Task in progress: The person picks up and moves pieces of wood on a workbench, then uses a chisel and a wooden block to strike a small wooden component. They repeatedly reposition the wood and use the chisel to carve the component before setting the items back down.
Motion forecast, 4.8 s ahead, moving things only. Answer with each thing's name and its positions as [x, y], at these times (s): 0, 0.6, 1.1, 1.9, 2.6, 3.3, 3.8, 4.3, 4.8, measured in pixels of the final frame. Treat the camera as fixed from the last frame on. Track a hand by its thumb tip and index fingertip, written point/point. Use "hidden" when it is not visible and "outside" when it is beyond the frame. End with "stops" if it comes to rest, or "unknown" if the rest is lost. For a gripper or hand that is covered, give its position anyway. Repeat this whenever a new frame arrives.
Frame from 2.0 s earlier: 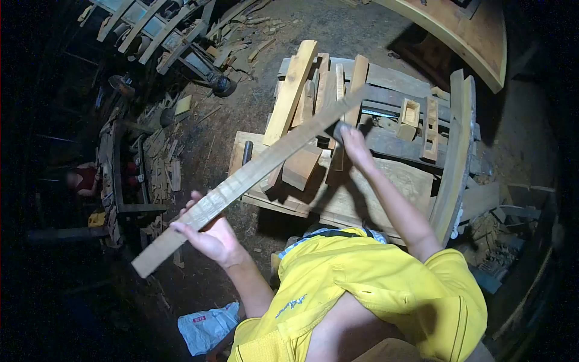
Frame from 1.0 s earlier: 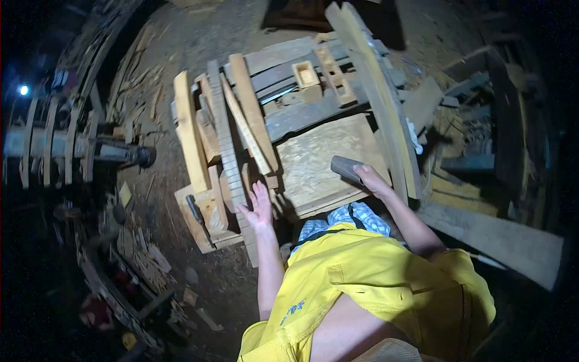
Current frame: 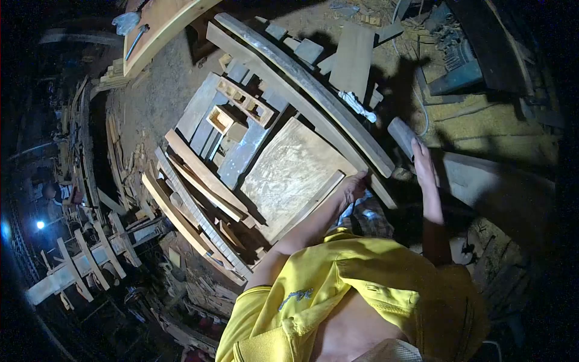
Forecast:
long kerf-cut wooden strip: [197, 213] [197, 213] [197, 213] [211, 229] [217, 160] [213, 167] stops
dark sanding block: [404, 138] [412, 159] [388, 181] [271, 214] [304, 178] [298, 168] [259, 188] [258, 225] [248, 215]
long grey wooden plank: [308, 107] [302, 109] [298, 113] [267, 106] stops
left hand: [367, 166]/[374, 172] [368, 178]/[365, 185] [366, 196]/[363, 188] [243, 269]/[242, 268] [254, 191]/[251, 191] [276, 248]/[282, 251] [294, 286]/[299, 283] [218, 272]/[217, 276] [217, 255]/[214, 258]
right hand: [414, 139]/[411, 139] [422, 160]/[421, 158] [402, 180]/[400, 175] [280, 211]/[293, 209] [312, 174]/[320, 173] [298, 160]/[307, 152] [257, 179]/[266, 171] [254, 212]/[263, 210] [251, 195]/[245, 180]

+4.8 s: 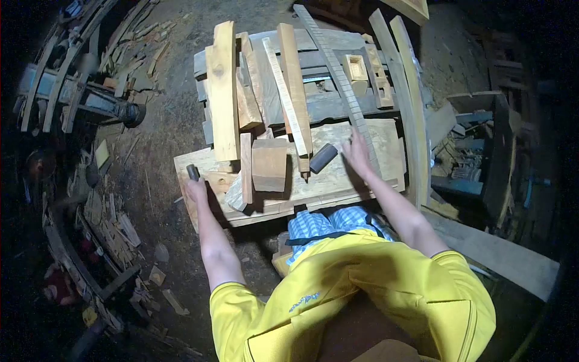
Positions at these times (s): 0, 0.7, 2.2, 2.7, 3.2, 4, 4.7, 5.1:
wood-handled chisel: [194, 177] [214, 295] [290, 284] [276, 284] [272, 292] [361, 112] [374, 115] [373, 108]
small hollowed wooden component: [356, 73] [356, 70] [342, 145] stops
rectangular brown wooden striking block: [246, 167] [246, 167] [246, 167] [244, 156] [266, 166] [431, 177] [426, 115] [445, 112]
left hand: [201, 177]/[192, 179] [198, 291]/[198, 294] [292, 272]/[279, 278] [280, 273]/[265, 277] [269, 287]/[257, 289] [383, 109]/[375, 105] [394, 116]/[390, 109] [395, 110]/[389, 105]
right hand: [344, 142]/[353, 127] [347, 81]/[367, 75] [355, 139]/[336, 128] [250, 184]/[240, 185] [275, 178]/[265, 156] [439, 173]/[427, 175] [432, 143]/[441, 116] [446, 137]/[456, 116]

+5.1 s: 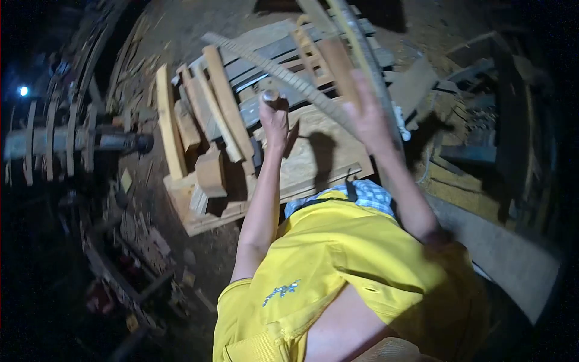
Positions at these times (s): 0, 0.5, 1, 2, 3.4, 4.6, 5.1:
wood-handled chisel: [271, 101] [283, 115] [291, 107] [263, 117] [280, 149] [242, 169] [257, 163]
rectangular brown wooden striking block: [342, 72] [347, 112] [292, 117] [306, 133] [310, 133] [291, 139] [216, 200]
left hand: [284, 97]/[276, 95] [295, 109]/[284, 109] [294, 104]/[286, 101] [275, 117]/[264, 111] [291, 145]/[282, 144] [255, 159]/[250, 157] [269, 159]/[261, 156]
right hand: [347, 105]/[356, 72] [366, 135]/[380, 104] [328, 133]/[329, 98] [339, 147]/[346, 116] [339, 146]/[349, 119] [328, 150]/[332, 121] [288, 190]/[265, 165]

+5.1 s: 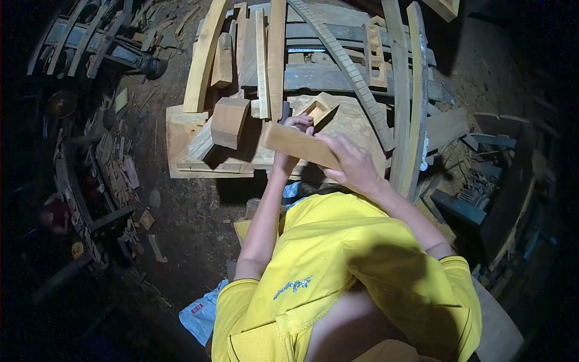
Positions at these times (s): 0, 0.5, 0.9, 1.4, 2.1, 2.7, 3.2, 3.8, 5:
wood-handled chisel: [299, 129] [293, 145] [288, 135] [282, 136] [273, 136] [288, 122] [286, 122] [278, 124] [300, 109]
rectangular brown wooden striking block: [301, 147] [328, 126] [369, 114] [315, 127] [353, 99] [352, 95] [291, 97] [312, 90] [327, 99]
left hand: [312, 130]/[307, 123] [302, 142]/[295, 130] [296, 142]/[291, 124] [306, 137]/[305, 120] [277, 132]/[269, 129] [304, 116]/[292, 111] [302, 121]/[292, 110] [289, 121]/[281, 116] [309, 120]/[306, 104]
right hand: [329, 168]/[325, 134] [341, 158]/[342, 125] [367, 142]/[384, 118] [336, 152]/[339, 117] [353, 128]/[368, 104] [353, 129]/[370, 99] [320, 130]/[314, 91] [329, 118]/[331, 85] [346, 130]/[348, 94]

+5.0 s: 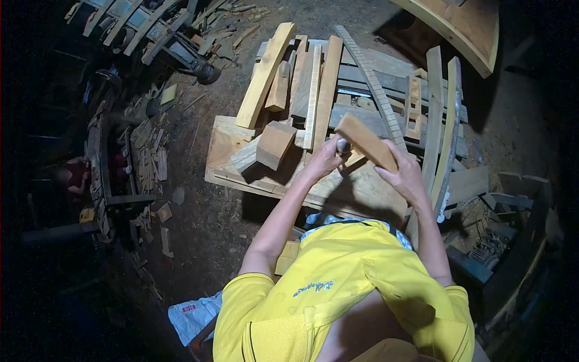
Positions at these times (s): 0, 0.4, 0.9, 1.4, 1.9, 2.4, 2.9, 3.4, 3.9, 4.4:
wood-handled chisel: [342, 148] [327, 146] [315, 143] [309, 145] [336, 145] [369, 150] [370, 146] [375, 153] [371, 152] [347, 133]
rectangular brown wooden striking block: [366, 143] [380, 152] [398, 153] [381, 169] [387, 181] [412, 165] [401, 157] [427, 168] [405, 164] [422, 167]
left hand: [347, 158]/[348, 144] [341, 146]/[334, 139] [326, 136]/[322, 140] [318, 136]/[317, 140] [349, 144]/[341, 141] [380, 152]/[375, 142] [379, 146]/[375, 137] [383, 153]/[378, 145] [379, 153]/[373, 145] [357, 135]/[351, 131]
right hand: [377, 173]/[384, 142] [385, 178]/[395, 152] [399, 176]/[410, 158] [384, 183]/[394, 169] [389, 196]/[401, 183] [401, 189]/[414, 175] [398, 179]/[413, 163] [419, 186]/[433, 174] [401, 186]/[418, 169] [414, 186]/[429, 173]

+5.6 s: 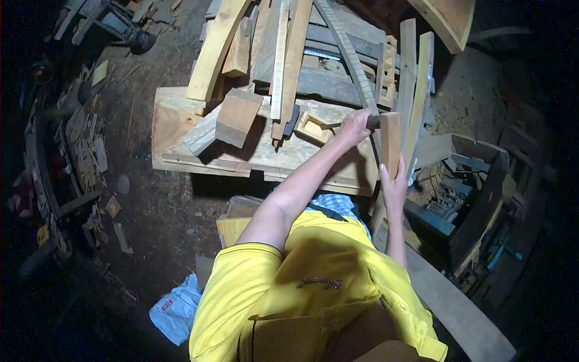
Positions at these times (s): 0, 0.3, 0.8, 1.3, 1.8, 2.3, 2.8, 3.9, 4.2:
wood-handled chisel: [360, 123] [353, 89] [350, 99] [365, 128] [354, 110] [361, 139] [361, 146] [363, 147] [357, 142]
rectangular brown wooden striking block: [390, 145] [410, 161] [406, 149] [395, 142] [412, 141] [408, 167] [386, 168] [411, 184] [387, 166]
left hand: [371, 127]/[369, 117] [366, 103]/[354, 83] [368, 105]/[352, 96] [377, 130]/[373, 122] [364, 117]/[358, 106] [367, 145]/[368, 136] [367, 153]/[374, 144] [367, 154]/[370, 145] [366, 147]/[364, 138]
right hand: [388, 167]/[407, 155] [397, 178]/[413, 168] [397, 170]/[411, 158] [393, 167]/[411, 152] [395, 161]/[409, 148] [390, 184]/[409, 174] [375, 185]/[393, 176] [390, 198]/[408, 190] [372, 188]/[392, 173]

